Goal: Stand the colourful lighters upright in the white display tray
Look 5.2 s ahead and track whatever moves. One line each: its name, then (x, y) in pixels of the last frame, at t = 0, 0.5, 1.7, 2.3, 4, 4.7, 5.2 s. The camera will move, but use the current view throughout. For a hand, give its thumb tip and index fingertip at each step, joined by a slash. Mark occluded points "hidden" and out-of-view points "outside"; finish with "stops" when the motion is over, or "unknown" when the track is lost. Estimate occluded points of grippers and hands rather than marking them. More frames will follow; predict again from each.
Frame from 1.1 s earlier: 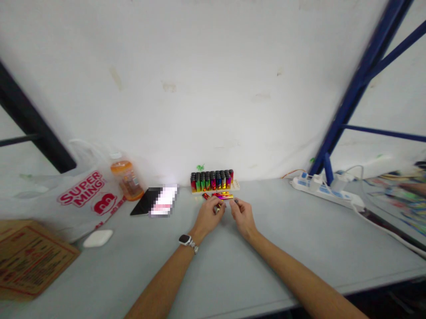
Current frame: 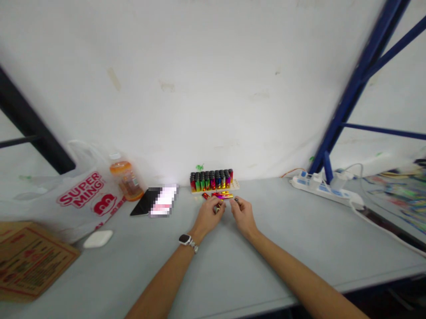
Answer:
pink and yellow lighter: (238, 202) (239, 197) (232, 180) stops
right hand: (230, 200)/(233, 209) (232, 196)/(235, 197) (233, 178)/(232, 175) (239, 182)/(232, 170) (229, 195)/(232, 208) (233, 201)/(233, 209) (230, 198)/(231, 202)

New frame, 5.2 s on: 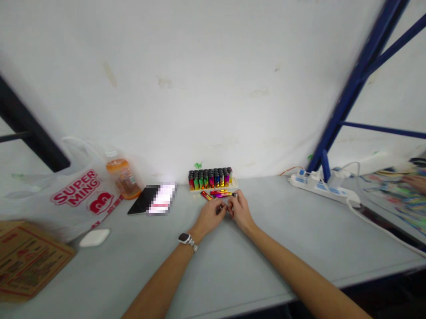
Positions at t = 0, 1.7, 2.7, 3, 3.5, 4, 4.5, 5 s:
purple and yellow lighter: (234, 198) (233, 199) (236, 177) (231, 178) stops
red and yellow lighter: (206, 196) (206, 196) (206, 196) (206, 196) (206, 196) (206, 196) (207, 199) (215, 201)
left hand: (225, 207)/(226, 212) (225, 208)/(226, 212) (226, 208)/(226, 213) (226, 208)/(226, 213) (226, 209)/(225, 213) (223, 206)/(223, 211) (205, 203)/(208, 194) (216, 202)/(220, 196)
right hand: (228, 196)/(230, 200) (229, 201)/(231, 200) (233, 174)/(235, 172) (230, 176)/(231, 173) (231, 178)/(230, 173) (233, 188)/(232, 177) (224, 201)/(220, 196) (222, 195)/(221, 193)

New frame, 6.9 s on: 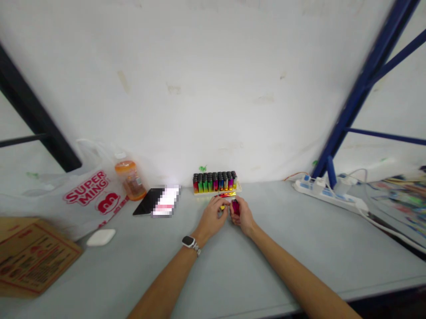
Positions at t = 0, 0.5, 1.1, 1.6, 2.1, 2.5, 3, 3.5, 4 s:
magenta and gold lighter: (236, 208) (235, 208) (236, 208) (238, 195) (239, 190) (236, 184) stops
right hand: (235, 196)/(234, 212) (235, 198)/(234, 211) (236, 195)/(234, 211) (238, 192)/(237, 193) (238, 193)/(239, 189) (238, 185)/(237, 182) (240, 185)/(237, 181) (238, 183)/(234, 178) (239, 189)/(236, 177)

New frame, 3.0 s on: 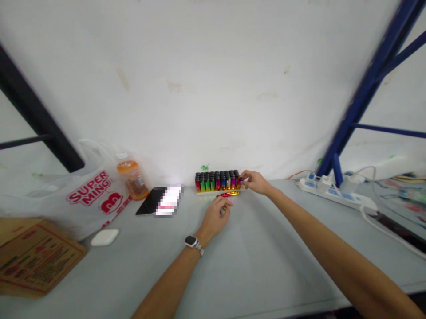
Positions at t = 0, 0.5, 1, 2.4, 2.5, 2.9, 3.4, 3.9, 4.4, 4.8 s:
red and yellow lighter: hidden hidden hidden (235, 197) (237, 201) (241, 201) (240, 206) stops
left hand: (228, 208)/(233, 207) (227, 208)/(233, 208) (227, 208)/(233, 207) (218, 205)/(221, 204) (220, 206)/(224, 206) (222, 208)/(226, 208) stops
right hand: (243, 183)/(240, 180) (240, 182)/(236, 177) (242, 188)/(238, 176) (229, 201)/(230, 199) (230, 202)/(231, 200) (233, 196)/(237, 209) (232, 202)/(236, 212) stops

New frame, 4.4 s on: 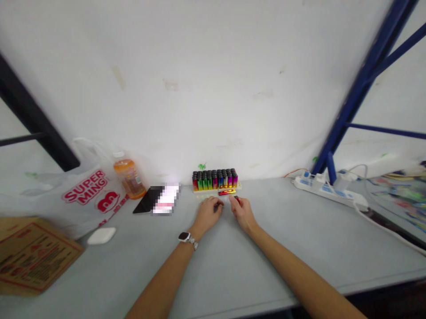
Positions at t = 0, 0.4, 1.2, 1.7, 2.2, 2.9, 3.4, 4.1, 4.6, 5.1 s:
red and yellow lighter: (238, 202) (237, 203) (238, 198) (248, 194) (242, 174) (241, 173) stops
red and yellow lighter: (227, 193) (227, 193) (227, 193) (227, 193) (227, 193) (227, 193) (227, 193) (226, 194) (239, 191) (239, 202)
small dark tool: (216, 206) (216, 207) (216, 207) (222, 207) (239, 207) (237, 207) (236, 208) (219, 203) (221, 202) (229, 203)
left hand: (220, 206)/(223, 207) (220, 206)/(223, 207) (221, 206)/(224, 207) (226, 206)/(229, 207) (242, 206)/(245, 206) (240, 206)/(243, 207) (239, 207)/(243, 208) (221, 203)/(225, 206) (222, 202)/(227, 204) (231, 200)/(237, 198)
right hand: (229, 196)/(235, 210) (230, 199)/(232, 210) (231, 195)/(233, 198) (245, 193)/(245, 190) (243, 172)/(242, 169) (240, 171)/(237, 169) (247, 183)/(240, 167) (231, 201)/(225, 194) (234, 193)/(236, 192) (240, 189)/(239, 207)

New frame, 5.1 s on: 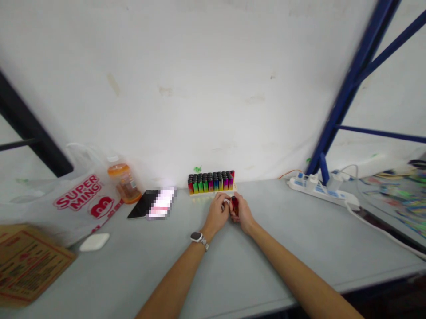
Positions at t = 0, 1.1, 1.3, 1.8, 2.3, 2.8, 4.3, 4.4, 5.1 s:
red and yellow lighter: (234, 205) (236, 204) (237, 203) (238, 201) (238, 201) (238, 199) (235, 177) stops
small dark tool: (224, 206) (225, 206) (227, 205) (229, 207) (230, 206) (230, 206) (233, 211) stops
left hand: (226, 203)/(232, 201) (228, 203)/(235, 199) (231, 203)/(237, 198) (234, 205)/(239, 197) (234, 206)/(239, 195) (235, 204)/(239, 196) (237, 209)/(241, 211) stops
right hand: (235, 192)/(234, 209) (230, 201)/(229, 210) (232, 199)/(229, 207) (234, 195)/(232, 206) (234, 197)/(231, 205) (233, 196)/(233, 203) (236, 177)/(234, 174) (235, 176)/(233, 173) (237, 186)/(232, 170)

